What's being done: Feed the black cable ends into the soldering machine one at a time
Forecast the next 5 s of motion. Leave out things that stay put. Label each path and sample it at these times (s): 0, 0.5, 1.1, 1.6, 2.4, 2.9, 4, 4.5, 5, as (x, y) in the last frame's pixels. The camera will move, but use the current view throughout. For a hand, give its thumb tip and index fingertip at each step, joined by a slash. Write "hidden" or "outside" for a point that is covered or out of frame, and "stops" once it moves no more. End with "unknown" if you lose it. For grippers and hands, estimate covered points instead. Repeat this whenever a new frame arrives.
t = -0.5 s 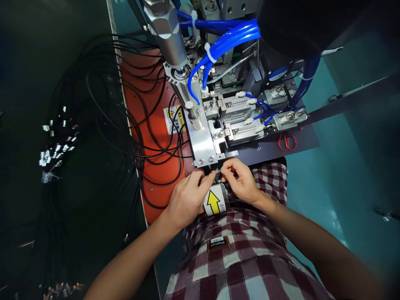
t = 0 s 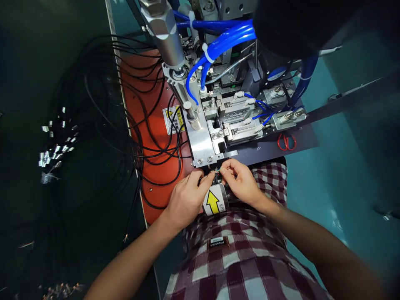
left hand: (201, 183)/(214, 172) (202, 183)/(214, 172) (204, 184)/(214, 172) (204, 183)/(214, 172) (205, 183)/(212, 173) (202, 187)/(211, 172) (202, 186)/(213, 173) (203, 186)/(214, 173) (195, 205)/(189, 185)

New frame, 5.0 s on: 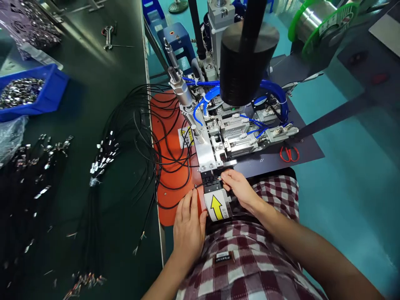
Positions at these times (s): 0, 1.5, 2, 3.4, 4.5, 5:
black cable: (152, 200) (148, 178) (153, 168) (163, 165) stops
left hand: (200, 209)/(195, 190) (151, 204)/(153, 200) (195, 209)/(203, 203) (222, 199)/(229, 193) (221, 197)/(229, 191) (219, 194)/(217, 197)
right hand: (220, 173)/(223, 180) (253, 189)/(251, 189) (215, 225)/(195, 229) (231, 188)/(230, 197) (225, 197)/(227, 202) (219, 200)/(222, 207)

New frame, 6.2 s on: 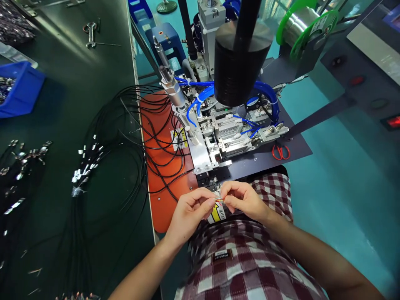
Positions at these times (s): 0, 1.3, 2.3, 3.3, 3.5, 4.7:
left hand: (215, 200)/(217, 203) (216, 192)/(215, 196) (201, 190)/(213, 180) (204, 190)/(211, 180) stops
right hand: (223, 198)/(223, 200) (218, 188)/(221, 194) (216, 176)/(220, 181) stops

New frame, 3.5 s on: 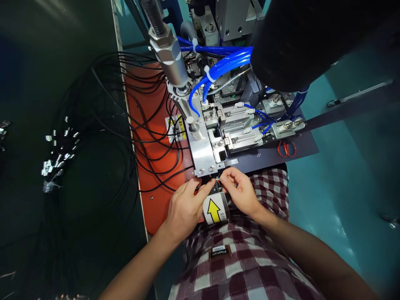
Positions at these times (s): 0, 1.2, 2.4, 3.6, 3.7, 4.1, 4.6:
left hand: (204, 191)/(213, 180) (206, 190)/(213, 181) (203, 191)/(212, 180) (202, 192)/(213, 180) (204, 192)/(213, 181) (203, 191)/(214, 180) (188, 207)/(194, 188)

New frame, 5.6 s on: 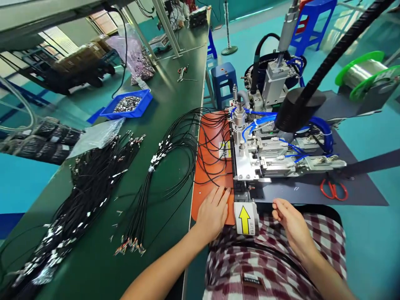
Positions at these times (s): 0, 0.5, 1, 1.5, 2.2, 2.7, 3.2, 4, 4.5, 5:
black cable: (189, 187) (189, 171) (205, 168) (198, 180) (201, 181) stops
left hand: (225, 206)/(228, 192) (192, 194)/(195, 183) (224, 193)/(229, 184) (235, 225)/(240, 212) (249, 206)/(252, 201) (251, 213)/(260, 206) (248, 209)/(251, 206) (251, 207)/(248, 208) (245, 199)/(244, 204) (250, 205)/(247, 208)
right hand: (276, 201)/(274, 206) (285, 205)/(283, 208) (241, 224)/(224, 217) (256, 214)/(260, 216) (259, 204)/(258, 209) (258, 214)/(256, 220) (252, 211)/(251, 218) (257, 205)/(260, 212) (248, 205)/(247, 212) (253, 205)/(254, 210)

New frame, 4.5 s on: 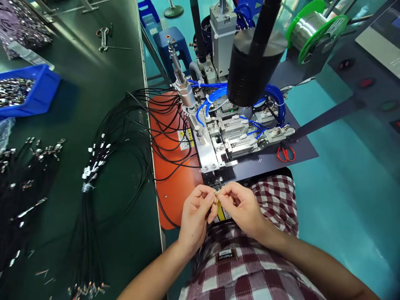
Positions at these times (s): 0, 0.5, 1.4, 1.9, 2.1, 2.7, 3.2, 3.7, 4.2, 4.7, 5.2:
left hand: (214, 192)/(215, 196) (220, 196)/(219, 198) (219, 196)/(216, 199) (220, 195)/(217, 198) (221, 195)/(218, 199) (211, 190)/(214, 187) (220, 193)/(224, 191) (220, 193)/(221, 193) (222, 197)/(218, 190) (203, 190)/(215, 181) (202, 191)/(214, 181)
right hand: (220, 195)/(220, 202) (223, 194)/(226, 199) (221, 195)/(224, 198) (221, 194)/(222, 197) (225, 194)/(227, 200) (223, 178)/(227, 182) (224, 187)/(225, 192) (223, 189)/(226, 195) (225, 185)/(229, 189) (222, 176)/(226, 180) (222, 176)/(225, 180)

